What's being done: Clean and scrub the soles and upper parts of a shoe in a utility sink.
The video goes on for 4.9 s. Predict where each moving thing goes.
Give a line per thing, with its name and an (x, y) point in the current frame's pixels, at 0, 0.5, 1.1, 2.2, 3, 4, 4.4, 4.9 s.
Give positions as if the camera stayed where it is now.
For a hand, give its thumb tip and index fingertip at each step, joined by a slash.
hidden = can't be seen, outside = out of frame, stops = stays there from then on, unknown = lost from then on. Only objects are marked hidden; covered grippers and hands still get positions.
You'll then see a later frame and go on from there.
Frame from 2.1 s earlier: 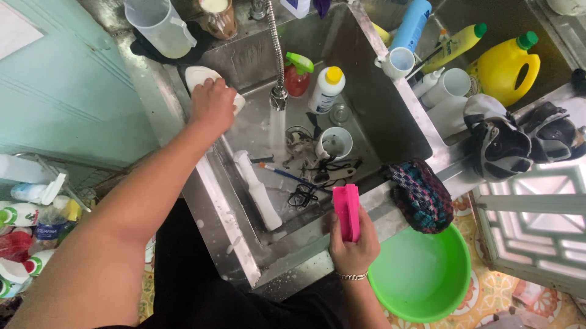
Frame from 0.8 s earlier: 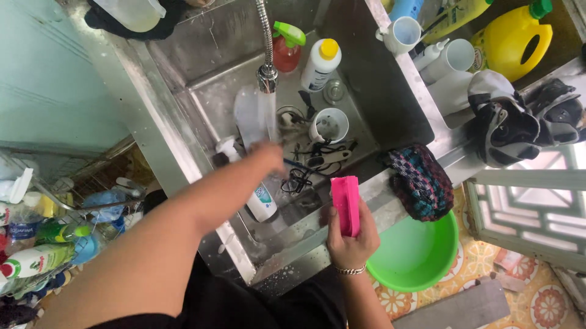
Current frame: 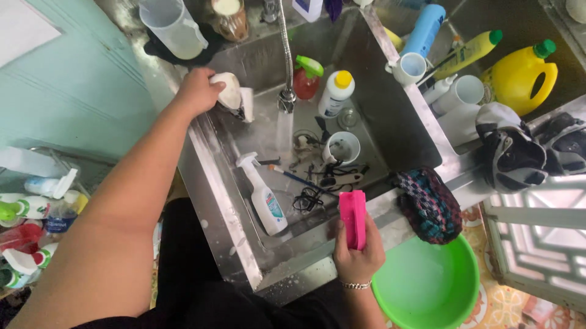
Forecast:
white and grey shoe sole: (233, 95) (226, 91) (225, 92) (222, 97) (223, 101) (209, 93) stops
pink scrub brush: (353, 218) (350, 216) (351, 213) (348, 212) (347, 210) (341, 185) (283, 165) (283, 152)
flexible chrome faucet sprayer: (287, 98) (287, 98) (287, 98) (287, 98) (287, 98) (284, 92) (294, 86) (302, 78)
left hand: (223, 84)/(213, 74) (228, 92)/(227, 89) (222, 102)/(225, 96) (246, 116)/(254, 101) (219, 110)/(222, 99) (262, 90)/(277, 96) (280, 73)/(301, 90) (287, 71)/(310, 99)
right hand: (342, 220)/(362, 211) (343, 221)/(363, 211) (345, 221)/(365, 210) (342, 218)/(361, 209) (342, 218)/(362, 209) (340, 207)/(356, 196) (297, 160)/(297, 152) (295, 122)/(297, 122)

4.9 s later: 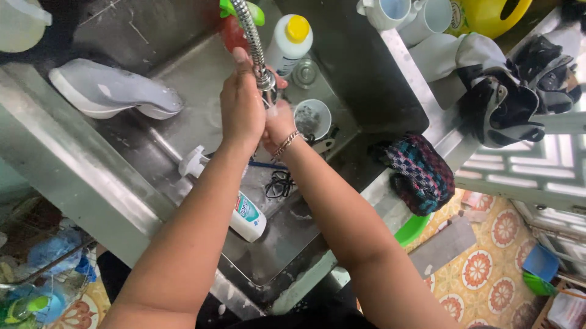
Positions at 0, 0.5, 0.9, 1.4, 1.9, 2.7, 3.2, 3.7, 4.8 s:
pink scrub brush: (251, 167) (244, 155) stops
flexible chrome faucet sprayer: (266, 85) (266, 91) (262, 90) (245, 102) (243, 100) (242, 99) (241, 100) (248, 106) (254, 97)
white plastic cup: (310, 120) (308, 113) (226, 76) (237, 66) stops
bunch of black and white shoelaces: (280, 181) (280, 181) (280, 181) (298, 141) (301, 122) (284, 146) (296, 117) (309, 115) (286, 98)
left hand: (235, 51)/(274, 81) (235, 50)/(274, 83) (229, 52)/(266, 83) (240, 51)/(252, 89) (233, 42)/(250, 85) (233, 49)/(249, 82) (231, 46)/(248, 79) (241, 67)/(277, 71) (245, 64)/(265, 60)
right hand: (256, 100)/(258, 98) (325, 114)/(333, 110) (260, 89)/(255, 96) (239, 113)/(244, 114) (319, 83)/(324, 110) (282, 143)/(290, 124) (298, 100)/(286, 85) (359, 65)/(342, 74) (282, 94)/(281, 84)

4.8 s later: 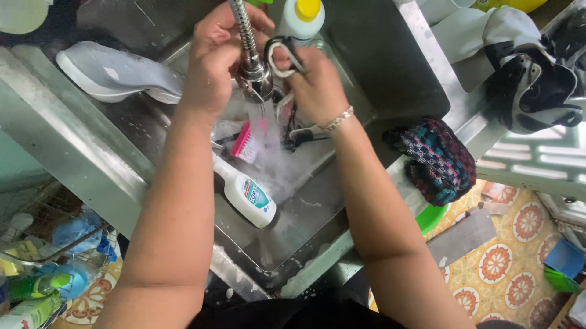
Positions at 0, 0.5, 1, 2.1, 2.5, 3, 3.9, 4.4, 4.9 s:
flexible chrome faucet sprayer: (255, 78) (245, 88) (231, 100) (222, 94) (223, 96) (225, 97) (223, 98) (220, 85) (220, 85)
bunch of black and white shoelaces: (289, 78) (398, 29) outside hidden hidden hidden hidden hidden hidden
clump of beige and black scraps: hidden hidden hidden (266, 102) (266, 102) (266, 102) (266, 108) (315, 56) (317, 93)
grey brush with white bristles: hidden hidden hidden hidden (256, 103) (306, 94) (335, 94) stops
left hand: (246, 40)/(268, 37) (229, 41)/(251, 66) (182, 8)/(224, 66) outside/(218, 72) outside/(222, 73) (180, 1)/(226, 69) outside/(223, 73) outside/(202, 22) (320, 81)/(332, 77)
right hand: (287, 77)/(287, 67) outside/(411, 22) outside (275, 120)/(273, 94) (261, 126)/(268, 101) (309, 110)/(319, 90) (266, 113)/(264, 103) (318, 81)/(320, 76) (306, 108)/(305, 88)

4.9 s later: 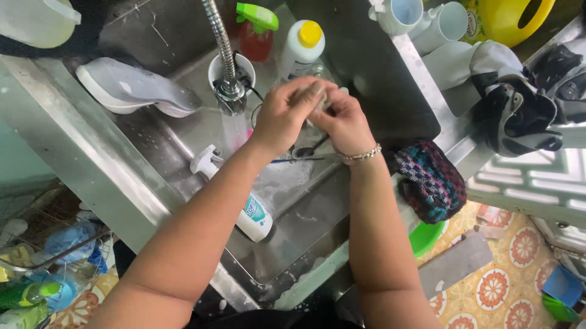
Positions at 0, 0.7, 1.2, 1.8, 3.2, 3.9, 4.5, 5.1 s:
clump of beige and black scraps: (318, 99) (276, 89) (279, 95) (284, 99) (280, 119) (304, 132) (289, 134) (294, 123)
left hand: (321, 87)/(332, 84) (290, 97)/(287, 89) (284, 94)/(282, 92) (289, 99)/(285, 96) (287, 89)/(290, 106) (311, 92)/(312, 114) (302, 94)/(288, 113) (303, 88)/(295, 106)
right hand: (306, 113)/(305, 94) (290, 110)/(294, 67) (293, 144)/(280, 90) (323, 91)/(326, 90) (281, 137)/(274, 114) (315, 136)/(320, 115) (314, 136)/(335, 139) (304, 141)/(309, 142)

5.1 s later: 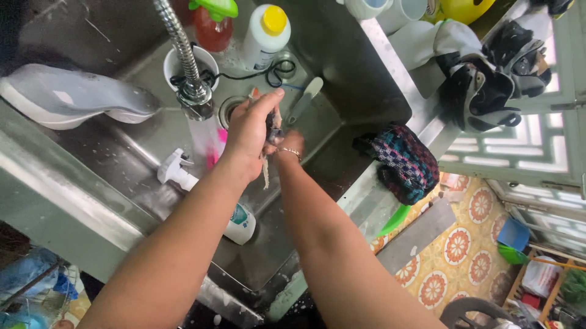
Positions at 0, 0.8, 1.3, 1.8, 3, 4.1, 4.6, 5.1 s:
flexible chrome faucet sprayer: (195, 97) (195, 97) (195, 97) (195, 97) (195, 97) (195, 97) outside (235, 38)
grey brush with white bristles: (306, 99) (306, 99) (306, 99) (306, 99) (306, 99) (306, 99) (306, 99) (306, 80)
left hand: (277, 92)/(271, 111) (294, 103)/(286, 127) (212, 112)/(224, 153) unknown
right hand: (282, 139)/(287, 140) (290, 173)/(281, 154) unknown

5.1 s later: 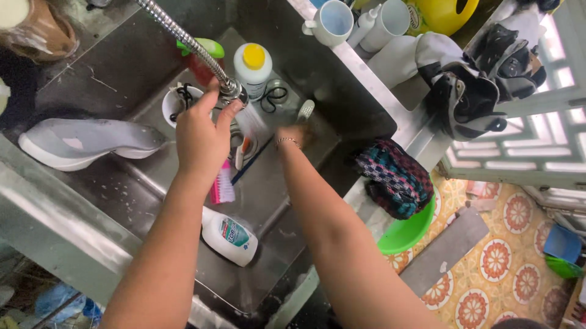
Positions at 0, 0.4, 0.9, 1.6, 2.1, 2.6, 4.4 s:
flexible chrome faucet sprayer: (233, 93) (230, 87) (226, 89) (213, 81) (214, 80) (227, 127) (246, 138)
left hand: (239, 102)/(225, 80) (240, 102)/(222, 78) (240, 103)/(227, 79) (229, 98)/(212, 75) (233, 94)/(218, 71) (214, 107)/(213, 113) (230, 146)/(223, 130)
right hand: (281, 125)/(297, 124) (267, 143)/(282, 126) (261, 157)/(263, 148) (283, 127)/(297, 113) (260, 148)/(283, 140) (251, 139)/(239, 132) (245, 140)/(237, 115)

